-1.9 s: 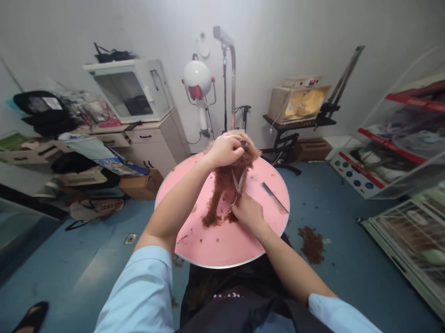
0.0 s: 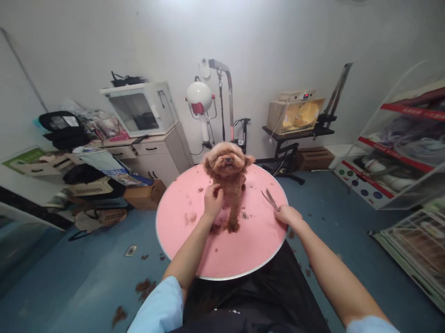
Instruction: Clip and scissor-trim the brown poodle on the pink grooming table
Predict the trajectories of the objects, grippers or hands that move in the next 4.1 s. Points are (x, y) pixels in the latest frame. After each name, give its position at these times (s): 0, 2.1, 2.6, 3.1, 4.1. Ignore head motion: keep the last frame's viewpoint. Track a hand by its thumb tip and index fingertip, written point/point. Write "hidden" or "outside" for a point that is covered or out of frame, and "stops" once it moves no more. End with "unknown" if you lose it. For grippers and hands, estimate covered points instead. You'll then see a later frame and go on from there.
curved steel grooming scissors: (272, 203) (217, 226) (208, 211) (227, 238) (269, 200)
metal grooming comb: (269, 199) (212, 202) (204, 191) (227, 194) (266, 193)
left hand: (222, 189)/(221, 186) (225, 213)/(230, 199) unknown
right hand: (275, 213)/(277, 215) (219, 221)/(214, 219) (223, 207)/(219, 204) (227, 213)/(222, 203) (267, 206)/(268, 208)

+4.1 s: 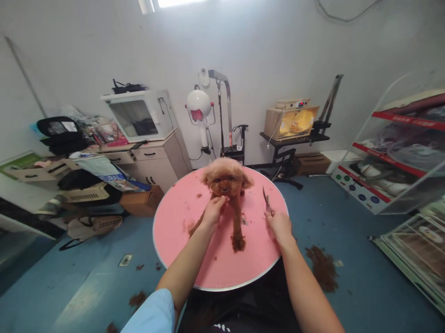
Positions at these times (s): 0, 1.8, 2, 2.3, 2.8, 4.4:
curved steel grooming scissors: (268, 206) (234, 203) (233, 203) (229, 207) (228, 207) (255, 241)
metal grooming comb: (266, 199) (265, 212) stops
left hand: (227, 197)/(227, 199) (222, 195)/(222, 199) (223, 196)/(221, 202) (220, 198)/(218, 205) (223, 195)/(221, 203) (231, 205)/(231, 210)
right hand: (267, 212)/(267, 214) (226, 215)/(227, 206) (222, 217)/(224, 208) (212, 216)/(217, 210) (210, 217)/(213, 210) (241, 242)/(242, 244)

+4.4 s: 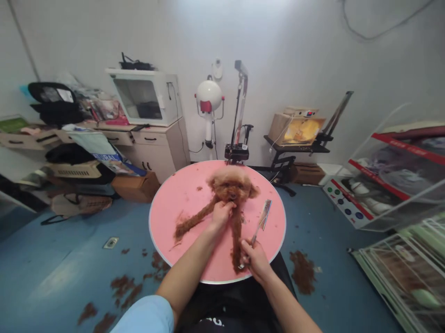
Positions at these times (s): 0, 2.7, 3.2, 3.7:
curved steel grooming scissors: (253, 240) (237, 214) (249, 225) (261, 235)
left hand: (234, 203)/(233, 207) (234, 201)/(239, 208) (235, 201)/(241, 207) (217, 196)/(219, 200)
right hand: (240, 239)/(240, 241) (243, 224)/(238, 219) unknown

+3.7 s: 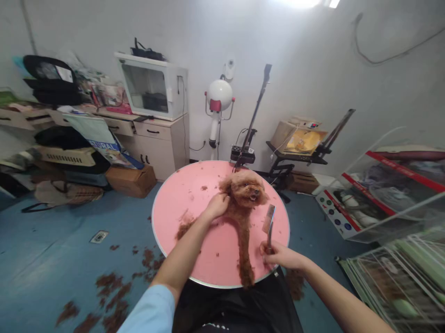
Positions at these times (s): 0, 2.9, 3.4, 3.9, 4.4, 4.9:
curved steel grooming scissors: (269, 240) (277, 221) (294, 296) (245, 299) (265, 307) (268, 307)
metal grooming comb: (268, 219) (273, 215) (255, 258) (242, 279) (273, 289) (232, 263)
brown poodle: (242, 199) hidden (249, 199) (254, 203) (260, 201) (264, 195)
right hand: (261, 258)/(260, 256) (275, 229)/(279, 235) (269, 285)/(264, 286) (259, 310)/(256, 314) (284, 329)/(278, 330) (246, 287)/(241, 285)

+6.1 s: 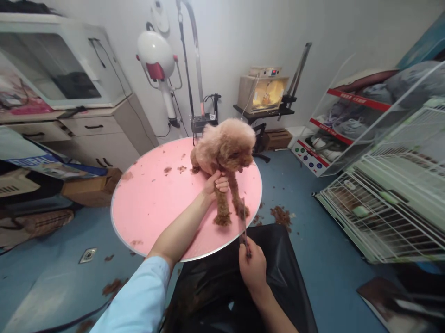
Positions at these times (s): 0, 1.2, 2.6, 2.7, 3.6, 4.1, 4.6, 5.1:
curved steel grooming scissors: (247, 248) (225, 260) (232, 249) (232, 247) (221, 256) (232, 268) (229, 268) (234, 261)
metal grooming comb: (244, 224) (246, 179) stops
brown poodle: (222, 155) (225, 149) (225, 148) stops
left hand: (219, 167)/(222, 175) (223, 170)/(225, 177) (220, 169)/(224, 175) (220, 170)/(224, 175) (215, 167)/(218, 176) (220, 169)/(222, 176) (226, 167)/(226, 175) (228, 167)/(228, 176)
right hand: (241, 246)/(237, 239) (217, 276)/(219, 260) (235, 269)/(233, 247) (236, 269)/(233, 247) (212, 276)/(212, 253) (224, 293)/(220, 265) (225, 294)/(216, 263) (239, 286)/(221, 262)

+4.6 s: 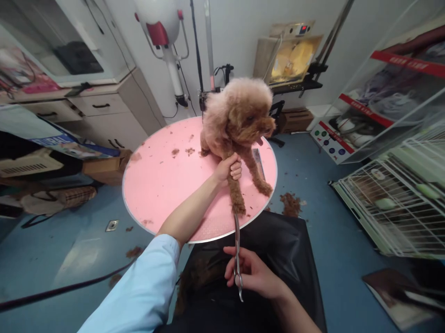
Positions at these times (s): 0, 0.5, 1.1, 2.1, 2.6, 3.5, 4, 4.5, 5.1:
curved steel grooming scissors: (238, 256) (243, 251) (242, 249) (246, 236) (250, 236) (255, 241) (247, 238) (243, 230) (245, 225)
left hand: (238, 150)/(238, 160) (241, 151)/(240, 161) (243, 151)/(241, 160) (245, 148)/(239, 161) (246, 147)/(240, 162) stops
right hand: (233, 282)/(225, 250) (249, 277)/(230, 249) (239, 275)/(230, 246) (242, 264)/(236, 236) (246, 263)/(240, 234) (261, 269)/(242, 236) (243, 264)/(236, 234) (235, 251)/(235, 226) (235, 244)/(236, 220)

